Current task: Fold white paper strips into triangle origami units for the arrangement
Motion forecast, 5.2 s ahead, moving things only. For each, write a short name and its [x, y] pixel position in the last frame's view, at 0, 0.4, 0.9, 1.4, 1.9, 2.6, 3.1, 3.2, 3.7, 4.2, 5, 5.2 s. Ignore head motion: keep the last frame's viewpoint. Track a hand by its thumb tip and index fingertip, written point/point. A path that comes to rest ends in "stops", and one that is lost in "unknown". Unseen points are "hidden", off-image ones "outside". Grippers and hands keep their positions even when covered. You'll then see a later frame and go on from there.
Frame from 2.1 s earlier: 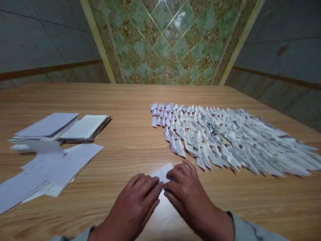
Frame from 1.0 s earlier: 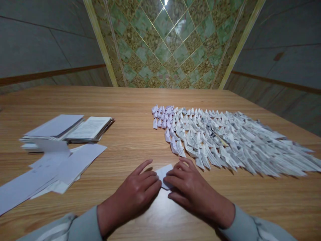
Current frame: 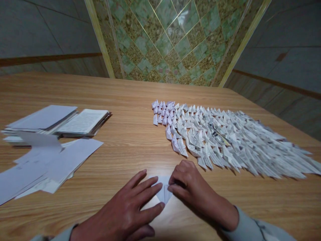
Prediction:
left hand: [150, 226]/[166, 206] [149, 220]/[166, 203] [154, 226]/[169, 203] [153, 226]/[169, 203] [154, 240]/[169, 204] [150, 235]/[168, 203] [148, 231]/[168, 204] [148, 231]/[168, 205] [149, 232]/[169, 206] [151, 232]/[168, 205] [148, 231]/[168, 204] [149, 229]/[166, 205]
right hand: [168, 187]/[171, 188] [168, 187]/[170, 188] [170, 180]/[171, 181] [175, 206]/[166, 196] [183, 189]/[178, 188] [175, 187]/[174, 181] [178, 182]/[175, 181] [178, 181]/[173, 180] [170, 184]/[169, 184] [164, 190]/[169, 196] [179, 199]/[172, 189] [180, 200]/[174, 192]

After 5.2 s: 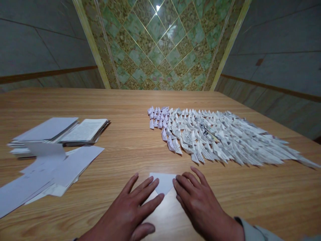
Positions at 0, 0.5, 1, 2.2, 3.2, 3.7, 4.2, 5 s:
folded white paper: [163, 183] [160, 184] [161, 188] [161, 174] [161, 173] [161, 172] [161, 175] [159, 181]
left hand: [151, 222]/[165, 197] [155, 179]/[159, 172] [158, 180]/[155, 184] [156, 177]/[154, 182] [159, 178]/[158, 180] [161, 176]/[159, 176] [155, 170]/[156, 176] [155, 172]/[155, 179]
right hand: [177, 193]/[172, 186] [165, 185]/[166, 178] [164, 187]/[163, 178] [166, 175]/[170, 180] [163, 180]/[165, 181] [161, 175]/[163, 179] [166, 171]/[169, 173] [169, 176]/[167, 180]

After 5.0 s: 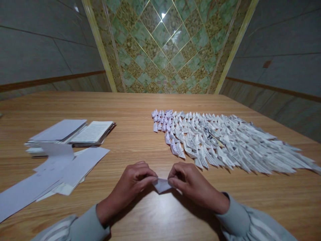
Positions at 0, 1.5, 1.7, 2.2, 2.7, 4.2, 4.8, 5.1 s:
folded white paper: [162, 185] [161, 182] [162, 180] [162, 181] [161, 182] [152, 184] [153, 191] [152, 191]
left hand: [158, 176]/[157, 183] [164, 183]/[163, 185] [165, 189]/[165, 188] [164, 186]/[166, 188] [159, 181]/[159, 175] [155, 182]/[151, 181] [160, 187]/[161, 181] [159, 187]/[159, 181]
right hand: [172, 181]/[170, 185] [161, 176]/[165, 185] [161, 178]/[167, 185] [161, 177]/[166, 184] [169, 180]/[166, 180] [157, 196]/[162, 166] [163, 191]/[158, 194] [162, 192]/[157, 193]

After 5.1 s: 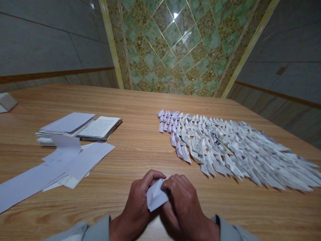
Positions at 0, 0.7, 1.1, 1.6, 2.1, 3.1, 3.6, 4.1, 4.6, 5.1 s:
folded white paper: [157, 195] [159, 191] [167, 190] [163, 180] [167, 187] [170, 174] [169, 178] [168, 180] [167, 181] [169, 186]
left hand: [164, 190]/[164, 184] [161, 187]/[160, 186] [160, 195]/[164, 188] [163, 176]/[159, 171] [166, 185]/[164, 179] [169, 179]/[165, 180] [166, 183]/[164, 186] [165, 181]/[164, 175] [165, 184]/[166, 193] [167, 185]/[169, 188]
right hand: [168, 197]/[162, 197] [168, 194]/[163, 194] [174, 186]/[171, 194] [177, 182]/[169, 180] [169, 178]/[170, 189] [166, 177]/[167, 178] [172, 171]/[176, 181] [170, 176]/[172, 183] [171, 175]/[174, 182] [167, 181]/[171, 187]

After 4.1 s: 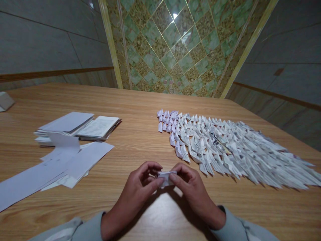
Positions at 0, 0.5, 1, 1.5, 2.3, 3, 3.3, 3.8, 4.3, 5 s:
folded white paper: [167, 179] [166, 180] [168, 185] [168, 181] [168, 186] [169, 188] [170, 188] [169, 188] [168, 187] [170, 181]
left hand: [164, 180]/[163, 174] [164, 183]/[165, 192] [166, 184]/[168, 187] [164, 178]/[164, 184] [164, 189]/[162, 191] [164, 186]/[163, 192] [163, 186]/[163, 192] [163, 183]/[161, 188] [162, 182]/[161, 183] [165, 180]/[163, 190]
right hand: [169, 175]/[171, 182] [170, 174]/[172, 181] [166, 180]/[170, 186] [170, 174]/[174, 181] [170, 193]/[171, 197] [172, 191]/[174, 194] [174, 188]/[175, 191] [174, 182]/[178, 188] [172, 183]/[171, 178] [171, 178]/[171, 178]

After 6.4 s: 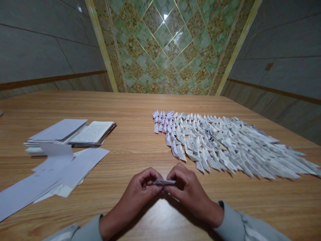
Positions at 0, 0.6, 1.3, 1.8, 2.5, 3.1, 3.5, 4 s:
left hand: [165, 187]/[161, 187] [161, 189]/[158, 193] [158, 185]/[156, 190] [157, 182]/[155, 189] [154, 182]/[153, 187] [159, 189]/[159, 186] [160, 183]/[161, 183] [161, 184]/[161, 189]
right hand: [164, 187]/[168, 189] [165, 186]/[170, 191] [165, 181]/[170, 185] [165, 180]/[169, 182] [165, 181]/[169, 180] [163, 181]/[164, 182] [162, 179]/[165, 182] [162, 183]/[165, 186]

